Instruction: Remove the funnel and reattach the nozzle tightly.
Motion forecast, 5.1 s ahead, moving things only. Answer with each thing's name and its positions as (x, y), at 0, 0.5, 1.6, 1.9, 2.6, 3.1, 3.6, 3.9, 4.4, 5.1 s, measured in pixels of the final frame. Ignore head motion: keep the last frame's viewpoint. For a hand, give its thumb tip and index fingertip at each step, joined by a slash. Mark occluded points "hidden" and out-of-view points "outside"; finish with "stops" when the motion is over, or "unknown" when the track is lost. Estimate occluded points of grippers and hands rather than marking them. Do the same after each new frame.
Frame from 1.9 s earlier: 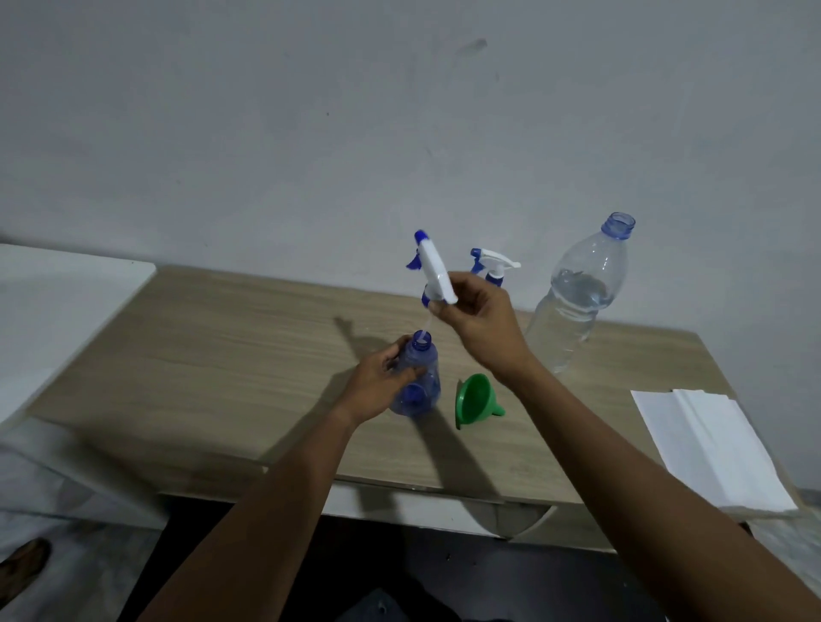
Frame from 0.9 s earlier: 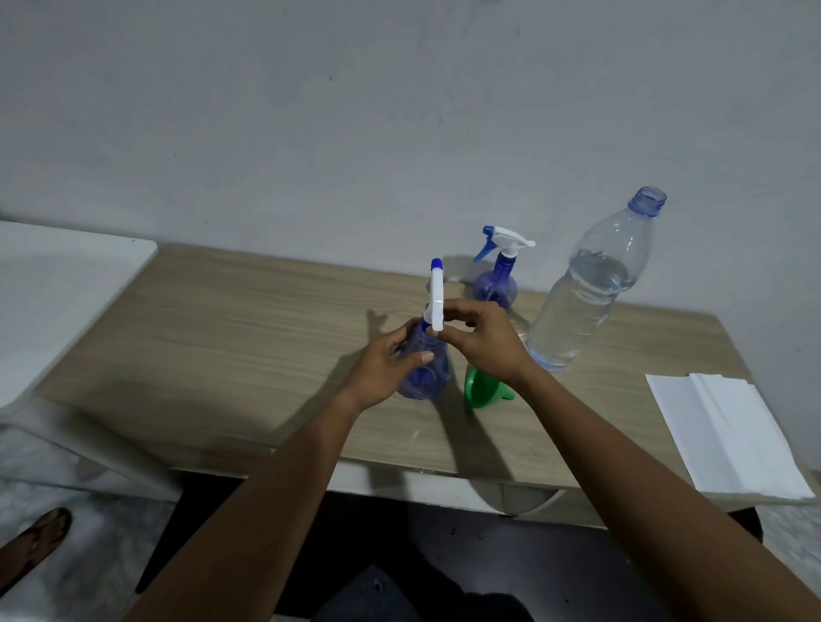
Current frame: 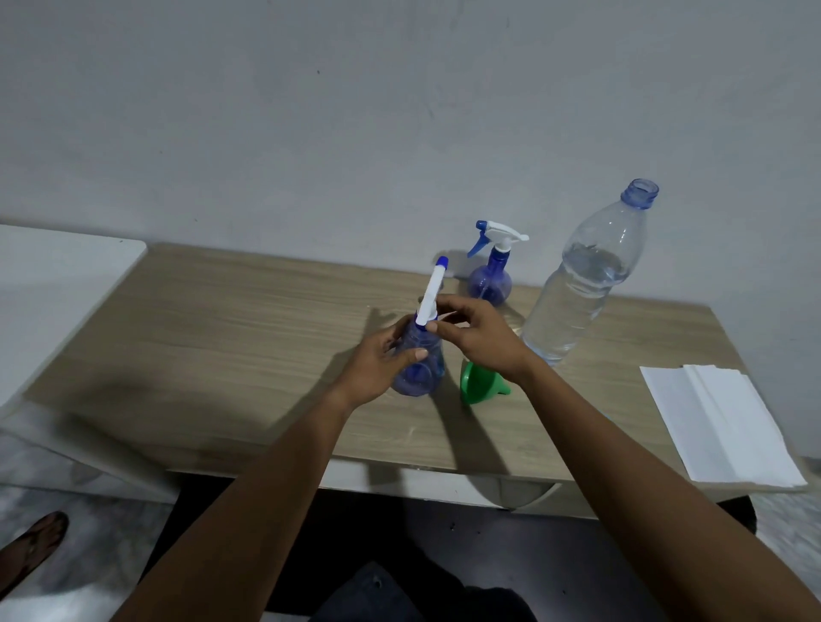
tall blue spray bottle: (418, 363) (419, 364) (419, 363) (418, 364) (419, 364) (419, 363) (420, 364) (420, 363) (422, 382) (412, 461)
white nozzle with dark blue trigger: (431, 292) (433, 293) (432, 293) (433, 294) (433, 295) (432, 295) (434, 294) (433, 294) (439, 298) (427, 356)
left hand: (419, 354)/(420, 320) (420, 354)/(420, 319) (421, 354)/(420, 319) (419, 354)/(422, 320) (421, 355)/(419, 324) (421, 355)/(421, 325) (419, 357)/(420, 326) (420, 356)/(422, 325) (419, 372)/(423, 338) (421, 417)/(414, 424)
right hand: (428, 323)/(421, 307) (421, 331)/(434, 315) (436, 328)/(430, 307) (424, 328)/(422, 318) (433, 329)/(422, 315) (435, 331)/(426, 312) (423, 333)/(428, 317) (429, 329)/(420, 313) (425, 333)/(420, 326) (411, 371)/(413, 361)

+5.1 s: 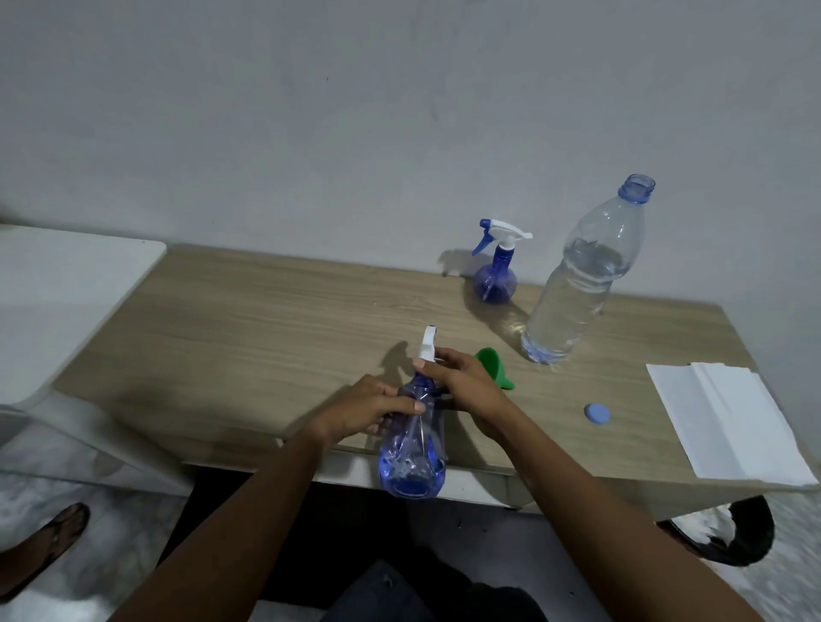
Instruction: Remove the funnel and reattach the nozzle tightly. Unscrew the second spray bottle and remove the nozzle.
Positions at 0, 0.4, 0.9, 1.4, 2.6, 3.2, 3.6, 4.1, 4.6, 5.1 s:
tall blue spray bottle: (413, 449) (409, 461) (408, 457) (411, 411) (443, 259) stops
white nozzle with dark blue trigger: (427, 346) (421, 359) (418, 354) (430, 314) (443, 206) stops
round blue spray bottle: (495, 281) (495, 281) (495, 281) (495, 281) (488, 278) (426, 366) (422, 388) stops
white nozzle with light blue trigger: (504, 233) (504, 233) (504, 233) (504, 233) (503, 236) (426, 310) (421, 338) stops
left hand: (423, 408)/(417, 415) (421, 415)/(414, 425) (417, 413)/(407, 423) (417, 378)/(419, 377) (464, 265)/(443, 250) (416, 368)/(414, 340) (419, 399)/(414, 363) (417, 395)/(414, 368) (416, 395)/(416, 364) (416, 395)/(421, 366)
right hand: (414, 363)/(416, 354) (408, 372)/(409, 376) (403, 370)/(405, 374) (417, 337)/(429, 335) (497, 258)/(506, 253) (421, 341)/(435, 330) (417, 371)/(438, 362) (423, 373)/(420, 351) (427, 369)/(422, 365) (424, 368)/(425, 364)

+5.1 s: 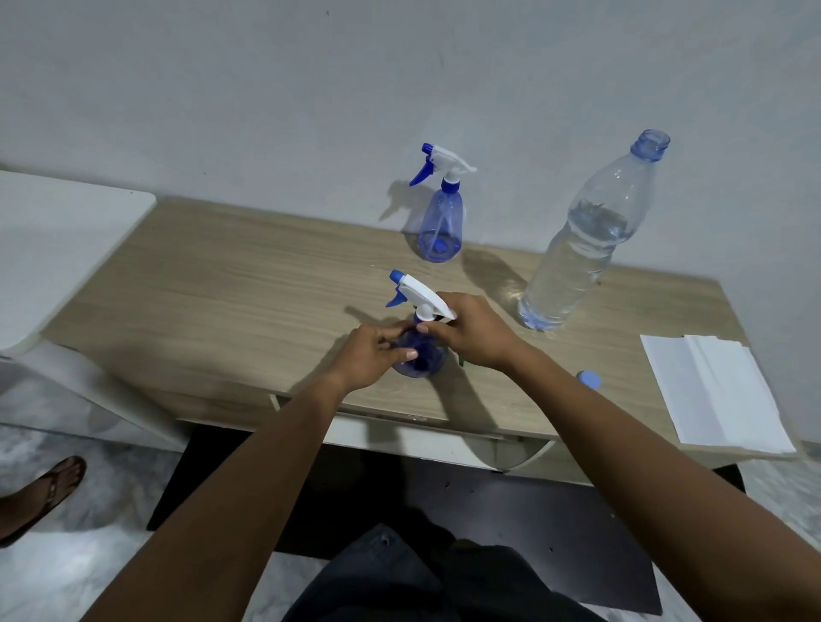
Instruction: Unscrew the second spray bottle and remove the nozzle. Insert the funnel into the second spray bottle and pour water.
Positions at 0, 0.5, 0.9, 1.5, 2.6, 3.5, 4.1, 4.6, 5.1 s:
round blue spray bottle: (419, 353) (419, 353) (419, 352) (420, 353) (420, 352) (427, 341) stops
white nozzle with light blue trigger: (421, 298) (424, 296) (427, 293) (423, 295) (418, 295) (454, 235) (442, 293) stops
green plastic funnel: (470, 355) (470, 355) (470, 355) (470, 355) (470, 355) (470, 355) (470, 355) (480, 342) (493, 326)
left hand: (412, 354)/(417, 327) (412, 355)/(419, 331) (411, 356)/(418, 331) (411, 355)/(416, 325) (410, 357)/(417, 329) (424, 351)/(429, 332) (424, 348)/(431, 323) (428, 345)/(431, 328) (436, 346)/(437, 325)
right hand: (421, 327)/(422, 324) (415, 325)/(424, 316) (429, 330)/(419, 314) (423, 326)/(420, 318) (424, 330)/(420, 311) (456, 261)/(466, 244) (454, 313)/(454, 301) (466, 356)/(487, 305) (479, 352)/(509, 301)

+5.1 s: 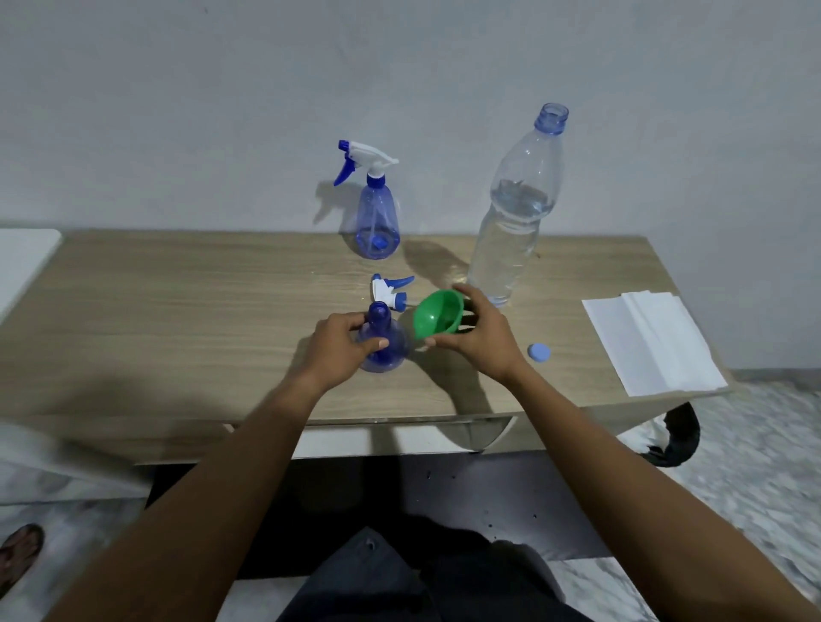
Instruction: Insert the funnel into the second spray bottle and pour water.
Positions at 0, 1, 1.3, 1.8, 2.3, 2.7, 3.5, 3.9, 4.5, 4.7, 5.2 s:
round blue spray bottle: (380, 342) (439, 342) (443, 344) (454, 336) stops
green plastic funnel: (439, 315) (450, 277) (450, 290) (471, 287) stops
large clear water bottle: (516, 210) (516, 210) (516, 210) (517, 213) (517, 211) (580, 207) (600, 339) (617, 352) (635, 356) stops
left hand: (384, 345)/(382, 324) (439, 341)/(440, 320) (448, 339)/(435, 314) (461, 336)/(448, 306) (460, 335)/(444, 299) (458, 337)/(439, 309) (460, 339)/(434, 321) (462, 337)/(436, 318) (458, 339)/(434, 323) (451, 340)/(429, 321) (460, 332)/(425, 319)
right hand: (427, 344)/(449, 289) (447, 303)/(452, 261) (452, 322)/(455, 278) (498, 227)/(554, 187) (499, 212)/(546, 172) (561, 211)/(609, 132) (571, 335)/(547, 275) (578, 345)/(549, 295) (582, 351)/(551, 304) (584, 352)/(552, 306) (580, 352)/(556, 313)

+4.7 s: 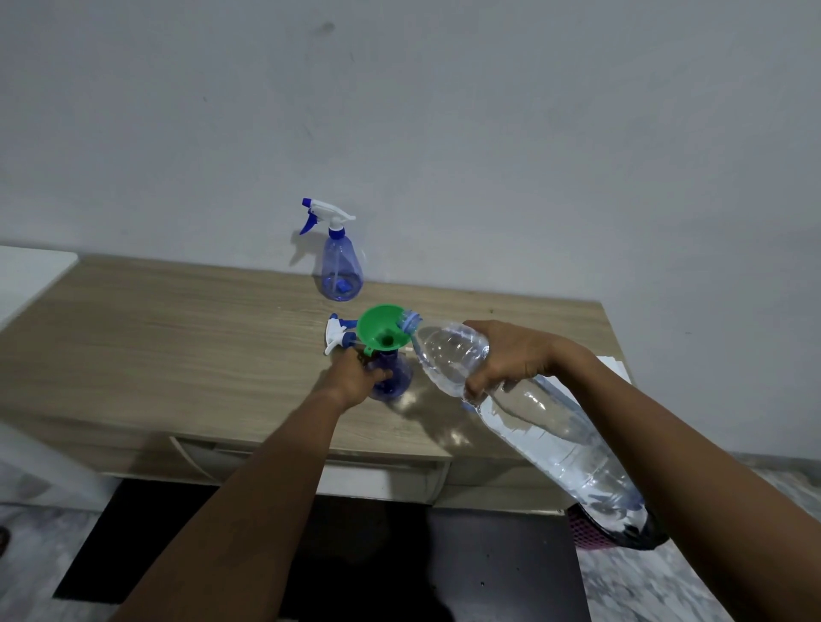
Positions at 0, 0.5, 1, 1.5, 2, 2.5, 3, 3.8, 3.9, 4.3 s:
round blue spray bottle: (389, 377) (388, 376) (388, 376) (388, 376) (389, 376) (389, 376) (387, 375) (389, 374) (389, 375) (393, 396)
large clear water bottle: (521, 407) (520, 404) (521, 404) (520, 403) (521, 401) (522, 402) (493, 343) (478, 270) stops
left hand: (387, 379)/(374, 360) (392, 372)/(369, 358) (390, 377)/(375, 358) (389, 378)/(379, 356) (391, 376)/(374, 357) (388, 378)/(378, 358) (388, 379)/(377, 353) (388, 377)/(382, 347) (389, 378)/(382, 347) (401, 393)/(393, 378)
right hand: (466, 395)/(450, 352) (464, 396)/(450, 358) (465, 397)/(450, 357) (464, 397)/(449, 357) (466, 395)/(450, 359) (465, 394)/(450, 359) (469, 337)/(466, 282) (453, 276)/(504, 235) (452, 279)/(510, 239) (406, 389)/(411, 326)

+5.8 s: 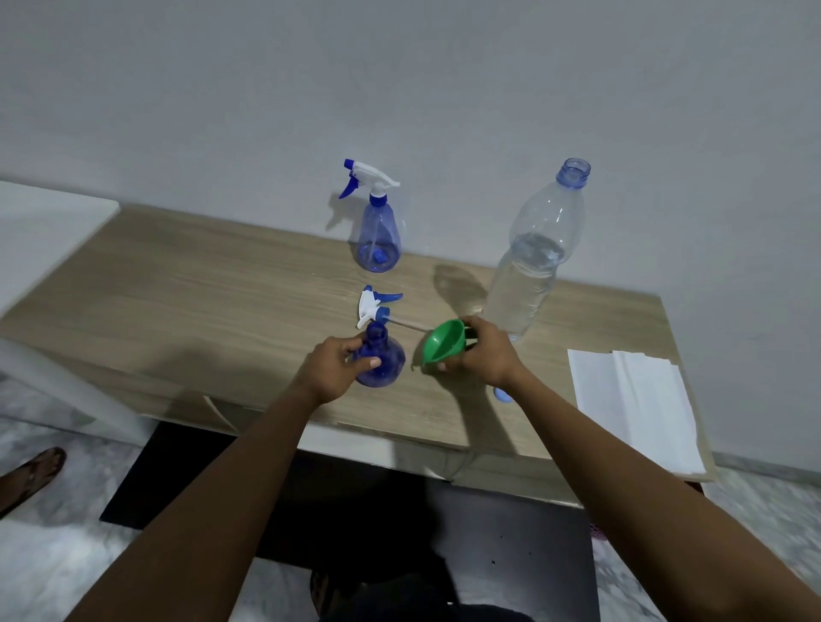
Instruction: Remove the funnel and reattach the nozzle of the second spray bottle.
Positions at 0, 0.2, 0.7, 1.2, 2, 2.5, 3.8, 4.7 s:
round blue spray bottle: (378, 359) (377, 359) (373, 356) (364, 354) (361, 353) stops
white nozzle with light blue trigger: (372, 305) (372, 305) (372, 305) (369, 303) (376, 234) (393, 191) (366, 308) (361, 303)
green plastic funnel: (445, 342) (439, 355) (430, 357) stops
left hand: (380, 362)/(384, 347) (378, 360)/(382, 343) (375, 361)/(376, 338) (361, 362)/(362, 343) (357, 361)/(361, 340) (360, 361)/(361, 338) (354, 357)/(359, 343) (358, 359)/(359, 345)
right hand: (437, 371)/(455, 328) (434, 381)/(447, 333) (419, 332)/(436, 304) (371, 316)/(382, 309) (387, 251)/(389, 240) (388, 229)/(387, 210) (365, 337)/(362, 318) (353, 337)/(353, 318)

